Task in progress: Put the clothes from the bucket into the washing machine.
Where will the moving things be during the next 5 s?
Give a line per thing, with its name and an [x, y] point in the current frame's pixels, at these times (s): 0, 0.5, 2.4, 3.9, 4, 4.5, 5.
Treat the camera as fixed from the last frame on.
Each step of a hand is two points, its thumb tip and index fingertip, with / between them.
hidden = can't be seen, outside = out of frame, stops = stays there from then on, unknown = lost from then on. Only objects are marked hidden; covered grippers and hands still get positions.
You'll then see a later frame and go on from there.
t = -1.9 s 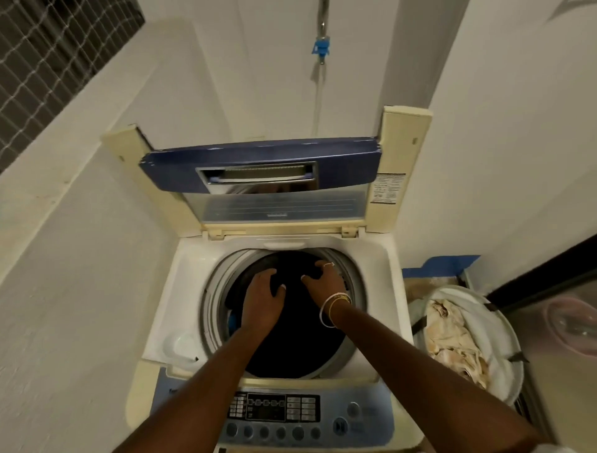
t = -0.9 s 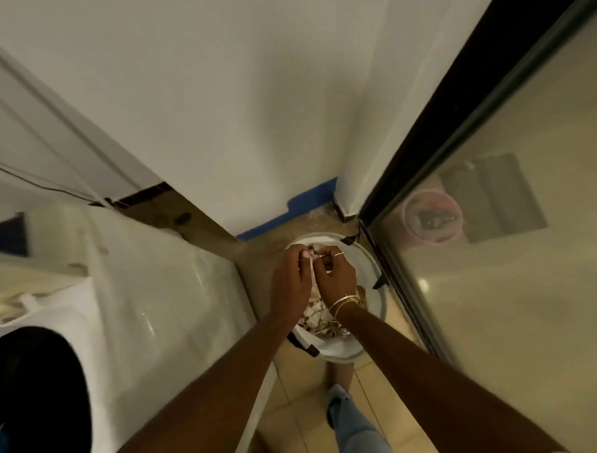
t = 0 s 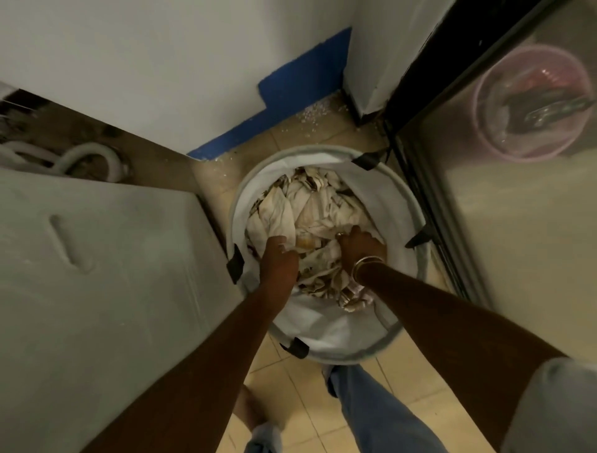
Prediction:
cream patterned sheet: [311, 229] [315, 262] hidden hidden hidden outside hidden
left hand: [294, 254]/[286, 238] [327, 325]/[296, 210] outside unknown
right hand: [343, 247]/[339, 233] [302, 235]/[308, 246] unknown

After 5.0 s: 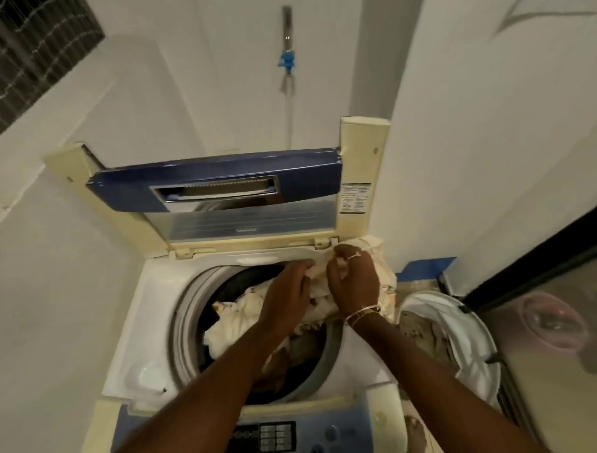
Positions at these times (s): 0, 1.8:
cream patterned sheet: [312, 299] [282, 347]
left hand: [315, 273]/[319, 262] [271, 291]/[272, 289]
right hand: [338, 258]/[346, 249] [287, 328]/[286, 309]

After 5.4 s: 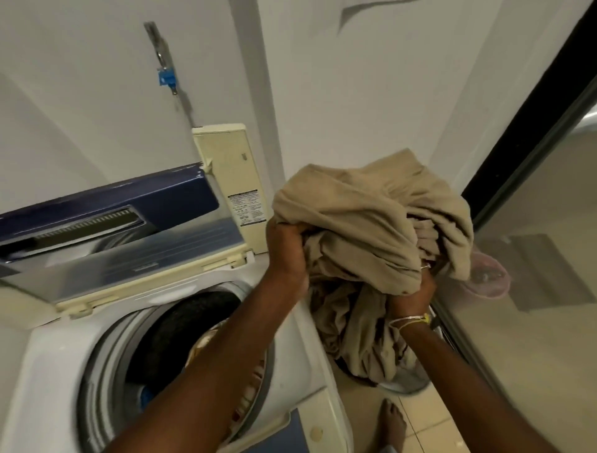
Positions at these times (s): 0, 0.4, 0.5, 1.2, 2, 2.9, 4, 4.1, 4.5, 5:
large tan cloth: [368, 243] [334, 263] [324, 268] [270, 300] [278, 303] [202, 340] [204, 363] [199, 369] [176, 387] [171, 393]

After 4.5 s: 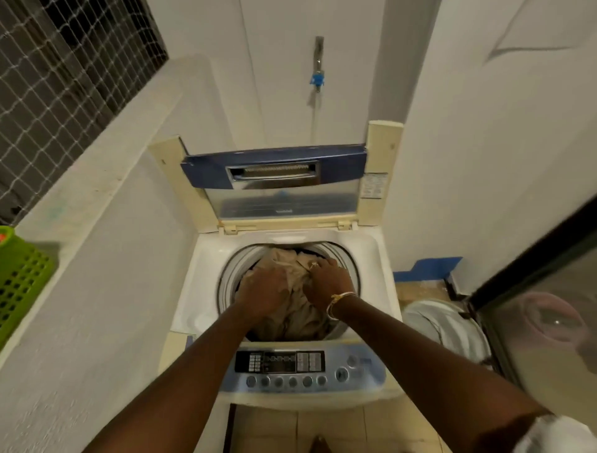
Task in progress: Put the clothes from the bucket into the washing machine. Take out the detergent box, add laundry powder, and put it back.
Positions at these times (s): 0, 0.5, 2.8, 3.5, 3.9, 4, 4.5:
left hand: [292, 286]/[278, 270] [374, 317]/[373, 302] [274, 245]/[277, 246] [273, 240]/[276, 242] [266, 238]/[274, 243] [267, 236]/[274, 242] [269, 242]/[272, 248]
right hand: [306, 283]/[311, 270] [381, 315]/[396, 294] [306, 236]/[297, 237] [309, 239]/[297, 241] [307, 234]/[298, 245] [302, 231]/[295, 244] [306, 239]/[301, 255]

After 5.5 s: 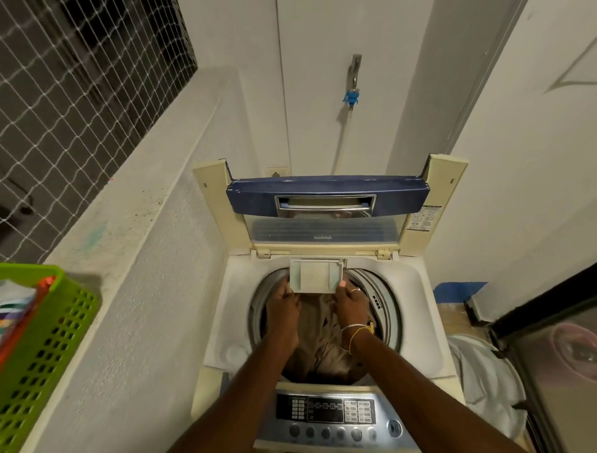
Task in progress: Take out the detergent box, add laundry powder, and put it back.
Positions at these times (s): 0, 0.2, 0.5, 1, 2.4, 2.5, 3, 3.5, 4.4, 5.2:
white detergent drawer: [315, 276] [308, 272] [300, 259] [200, 220] [104, 227] [103, 227] [92, 222] stops
left hand: [293, 285]/[295, 277] [287, 282]/[284, 269] [275, 277]/[271, 263] [199, 262]/[162, 242] [109, 247]/[74, 249] [113, 249]/[74, 250] [149, 245]/[94, 235] [238, 267]/[217, 254] [162, 233]/[174, 210] outside
right hand: [342, 281]/[331, 291] [338, 272]/[328, 277] [332, 261]/[327, 260] [233, 204]/[231, 198] [125, 212]/[147, 193] [130, 211]/[150, 192] [172, 209]/[185, 192] [245, 246]/[249, 236] [193, 251]/[192, 241] outside

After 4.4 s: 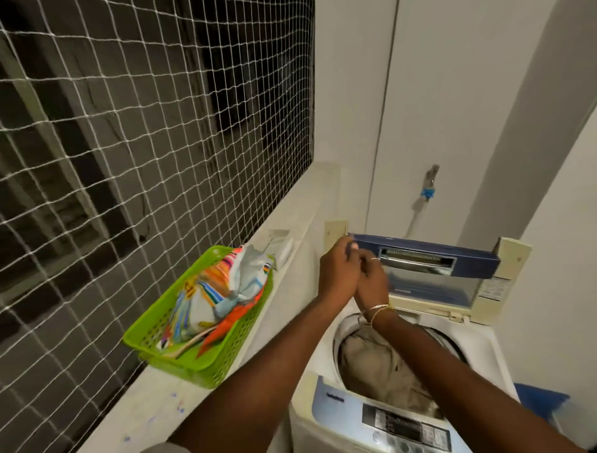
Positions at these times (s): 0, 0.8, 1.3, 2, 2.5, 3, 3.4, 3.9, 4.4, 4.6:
left hand: [353, 242]/[353, 234] [247, 209]/[254, 223] [243, 220]/[254, 233] [241, 223]/[252, 233] [239, 219]/[251, 229] [228, 219]/[241, 227] [222, 221]/[237, 230] [225, 220]/[238, 227] [233, 207]/[245, 218] [240, 203]/[251, 214]
right hand: [351, 260]/[350, 255] [251, 254]/[259, 254] [271, 269]/[270, 264] [262, 265]/[262, 266] [249, 268]/[245, 274] [246, 270]/[244, 277] [246, 264]/[244, 270] [240, 265]/[240, 267] [269, 253]/[269, 247] [282, 241]/[281, 237]

